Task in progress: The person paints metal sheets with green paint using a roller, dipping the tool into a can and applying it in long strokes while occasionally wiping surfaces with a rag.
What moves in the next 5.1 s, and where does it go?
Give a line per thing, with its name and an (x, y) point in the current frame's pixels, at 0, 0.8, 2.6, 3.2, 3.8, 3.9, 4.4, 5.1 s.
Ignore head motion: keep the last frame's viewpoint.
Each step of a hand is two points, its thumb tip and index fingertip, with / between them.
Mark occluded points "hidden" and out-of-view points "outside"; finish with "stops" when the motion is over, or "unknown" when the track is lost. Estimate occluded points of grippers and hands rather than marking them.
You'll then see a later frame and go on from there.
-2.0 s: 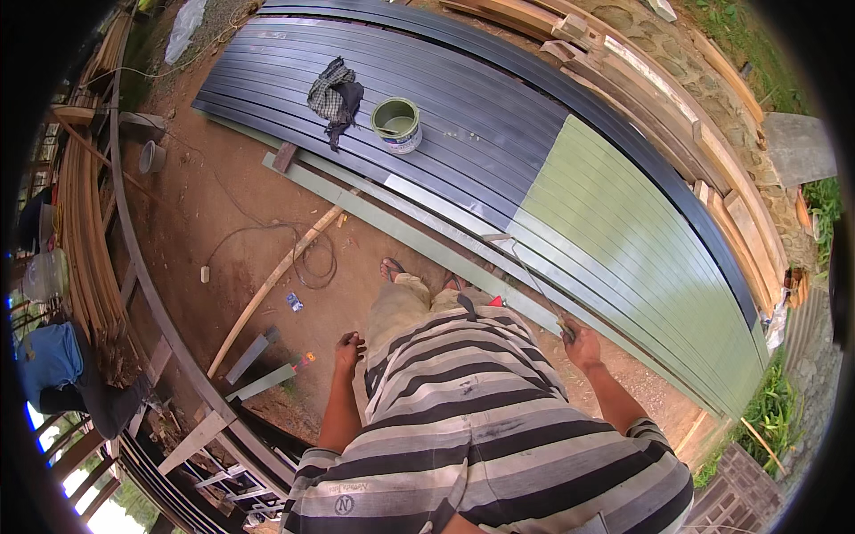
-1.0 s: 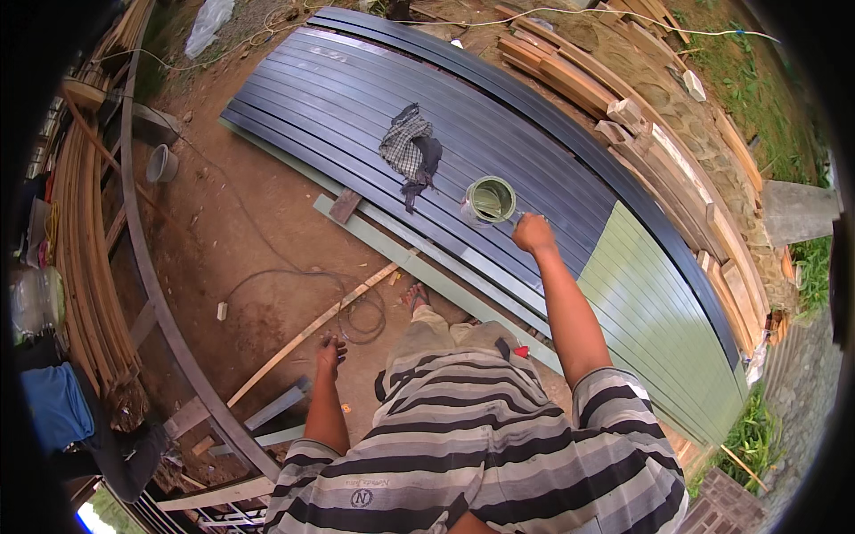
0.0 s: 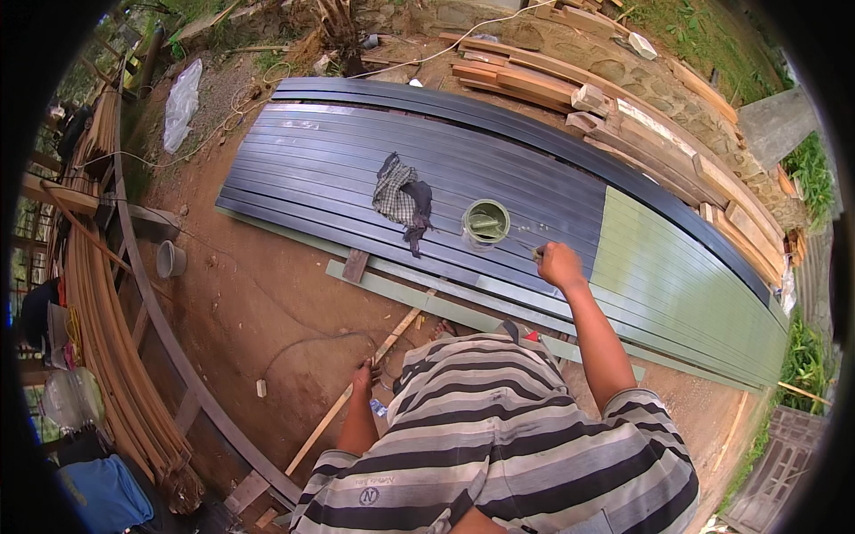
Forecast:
long-handled paint roller: (516, 240) (548, 268) (608, 206) (583, 294) (574, 349) (578, 342) (600, 243) (621, 207)
left hand: (370, 358)/(372, 359) (404, 355)/(403, 356) (451, 417)/(441, 415) (445, 379)/(438, 374) (370, 348)/(368, 348) (371, 347)/(369, 347) (416, 374)/(409, 371) (424, 415)/(415, 413)
right hand: (545, 257)/(543, 254) (576, 305)/(571, 294) (607, 228)/(604, 229) (583, 338)/(581, 330) (571, 398)/(573, 384) (576, 389)/(577, 375) (600, 274)/(597, 272) (624, 229)/(619, 231)

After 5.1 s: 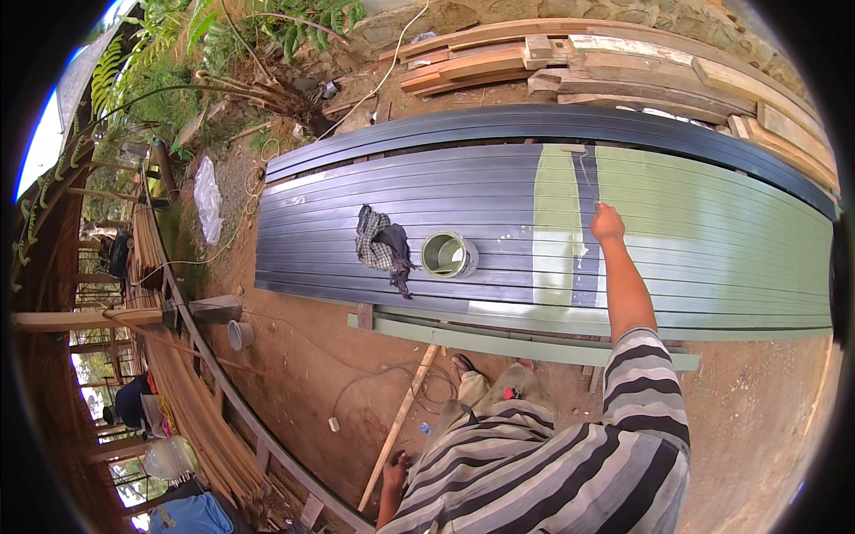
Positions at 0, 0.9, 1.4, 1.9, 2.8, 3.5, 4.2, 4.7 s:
long-handled paint roller: (588, 180) (590, 371) (604, 251) (605, 170) (604, 387) (604, 355) (599, 172) (618, 237)
left hand: (404, 453)/(404, 450) (406, 387)/(406, 384) (404, 426)/(405, 423) (405, 455)/(404, 451) (407, 412)/(408, 409) (411, 427)/(411, 423) (411, 441)/(409, 436) (418, 430)/(417, 425)
right hand: (599, 209)/(597, 212) (586, 433)/(592, 416) (616, 293)/(613, 282) (617, 191)/(615, 190) (608, 433)/(610, 424) (612, 414)/(613, 397) (612, 198)/(608, 192) (635, 271)/(635, 268)

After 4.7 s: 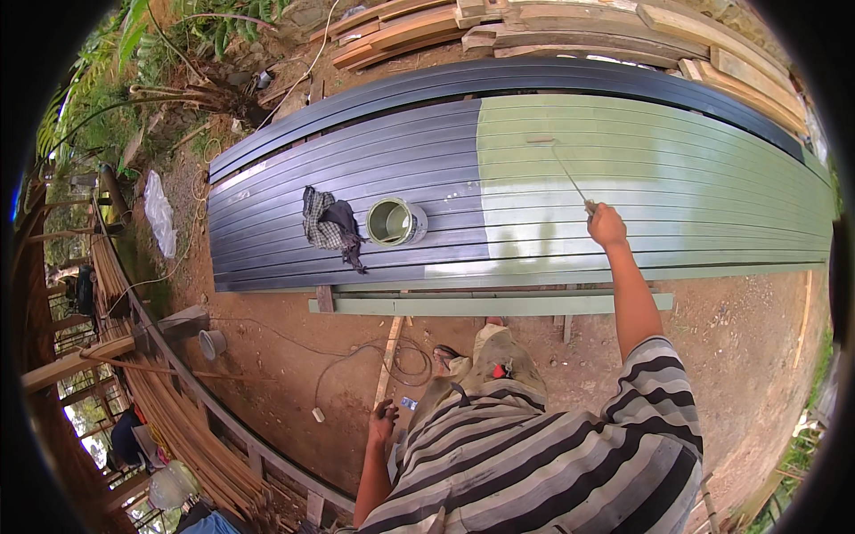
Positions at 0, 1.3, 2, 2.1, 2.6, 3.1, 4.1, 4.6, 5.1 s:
long-handled paint roller: (570, 179) (565, 153) (515, 143) (517, 172) (524, 324) (505, 276) (486, 184) (496, 332) (522, 328)
left hand: (394, 405)/(392, 400) (389, 410)/(388, 405) (388, 410)/(388, 404) (387, 408)/(387, 400) (369, 409)/(372, 405) (377, 436)/(379, 433) (390, 429)/(390, 424) (364, 437)/(368, 433) (379, 445)/(380, 441)
right hand: (593, 212)/(592, 209) (584, 183)/(582, 178) (530, 173)/(526, 169) (533, 202)/(531, 198) (541, 372)/(541, 357) (521, 323)/(521, 309) (501, 216)/(502, 214) (511, 373)/(513, 363) (537, 375)/(539, 360)

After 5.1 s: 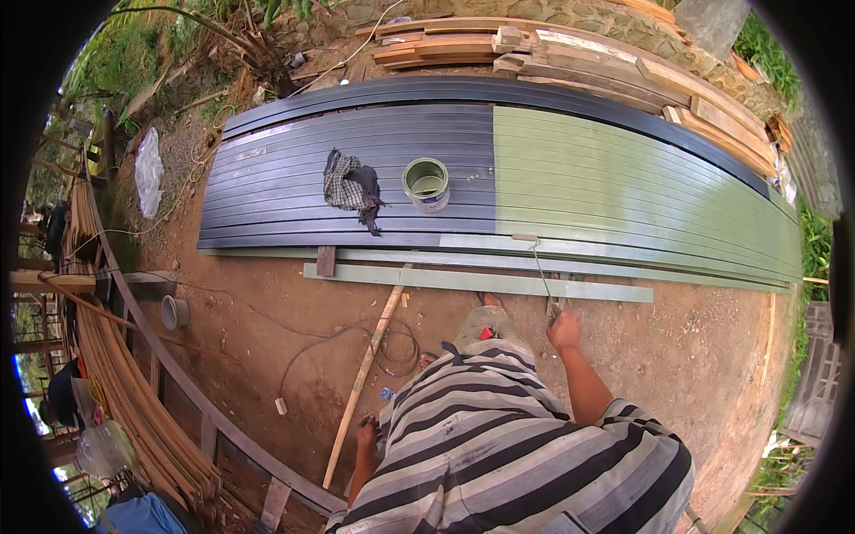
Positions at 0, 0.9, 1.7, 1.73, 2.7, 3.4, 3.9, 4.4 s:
long-handled paint roller: (542, 276) (539, 121) (563, 229) (564, 242) (570, 182) (586, 133) (596, 243) (615, 288)
left hand: (374, 413)/(373, 413) (418, 396)/(413, 397) (419, 386)/(415, 383) (419, 388)/(415, 385) (442, 413)/(436, 412) (478, 402)/(469, 402) (464, 386)/(456, 385) (443, 413)/(441, 413)
right hand: (557, 321)/(557, 309) (543, 140)/(541, 139) (575, 266)/(575, 260) (576, 278)/(575, 271) (579, 213)/(576, 208) (598, 160)/(595, 155) (610, 290)/(607, 280) (625, 333)/(622, 320)

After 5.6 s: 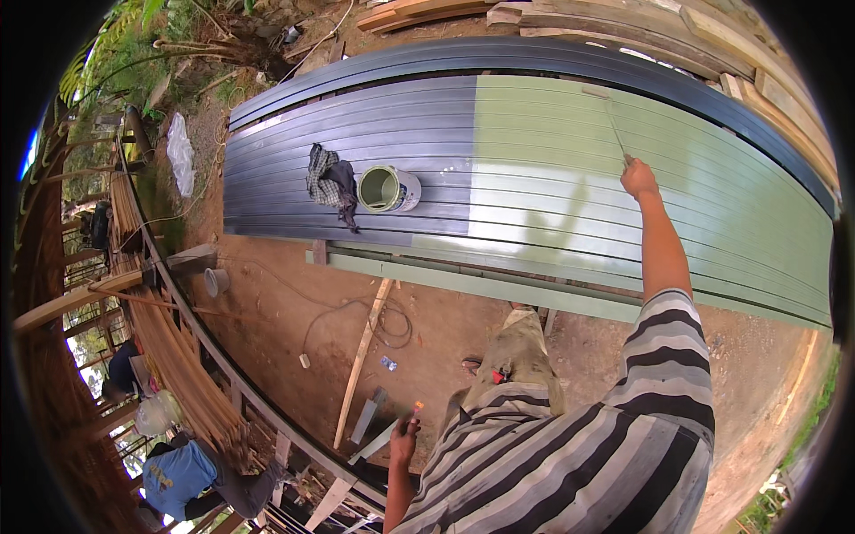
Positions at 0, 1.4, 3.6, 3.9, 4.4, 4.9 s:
long-handled paint roller: (616, 131) (623, 191) (364, 252) (356, 219) (315, 219) (274, 209)
can of green paint: (387, 190) (387, 190) (387, 190) (387, 190) (387, 190) (306, 187)
checkered dark rag: (331, 182) (331, 182) (331, 182) (331, 182) (331, 182) (298, 186)
left hand: (415, 420)/(413, 414) (411, 406)/(410, 400) (403, 443)/(405, 439) (338, 409)/(343, 406) (298, 339)/(301, 336) (306, 207)/(308, 203)
right hand: (628, 171)/(625, 159) (638, 243)/(638, 227) (382, 255)/(384, 246) (364, 218)/(370, 212) (332, 232)/(331, 224) (275, 224)/(276, 214)

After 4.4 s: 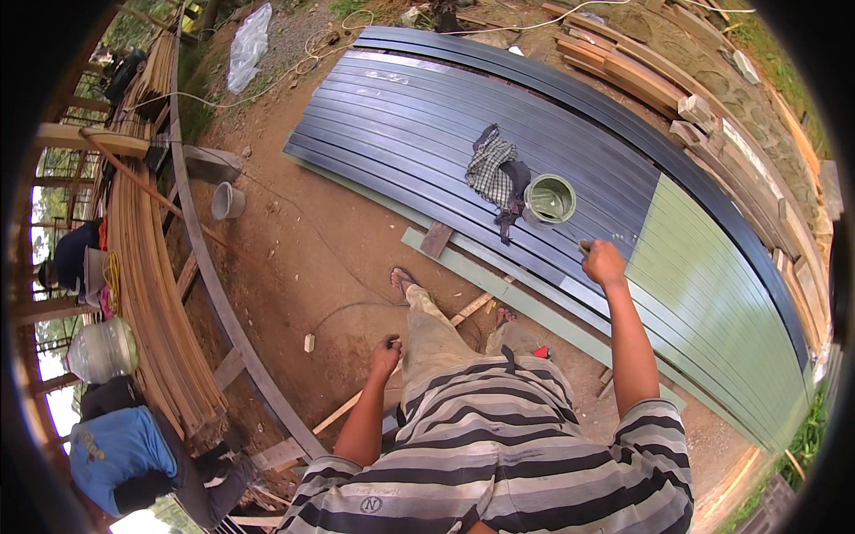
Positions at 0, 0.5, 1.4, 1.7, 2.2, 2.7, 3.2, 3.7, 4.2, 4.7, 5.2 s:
long-handled paint roller: (566, 228) (496, 176) (443, 142) (440, 162) (438, 157) (488, 194) (573, 241) (628, 168) (593, 248) (571, 309) (639, 185)
can of green paint: (549, 200) (473, 157) (444, 149) stops
checkered dark rag: (497, 175) (454, 154) (414, 144) stops
left hand: (400, 340)/(399, 335) (459, 184)/(459, 181) (343, 332)/(346, 334) (371, 293)/(376, 294) (340, 299)/(345, 301) (339, 260)/(343, 261) (359, 306)/(360, 305) (344, 379)/(343, 378) (360, 324)/(360, 323) (340, 279)/(343, 278) (357, 368)/(354, 368)
right hand: (594, 258)/(585, 246) (529, 204)/(523, 189) (455, 140)/(466, 135) (451, 167)/(467, 165) (467, 186)/(472, 175) (503, 277)/(513, 255) (558, 294)/(568, 276) (623, 196)/(623, 191) (588, 302)/(591, 287) (555, 363)/(564, 348) (632, 208)/(630, 208)

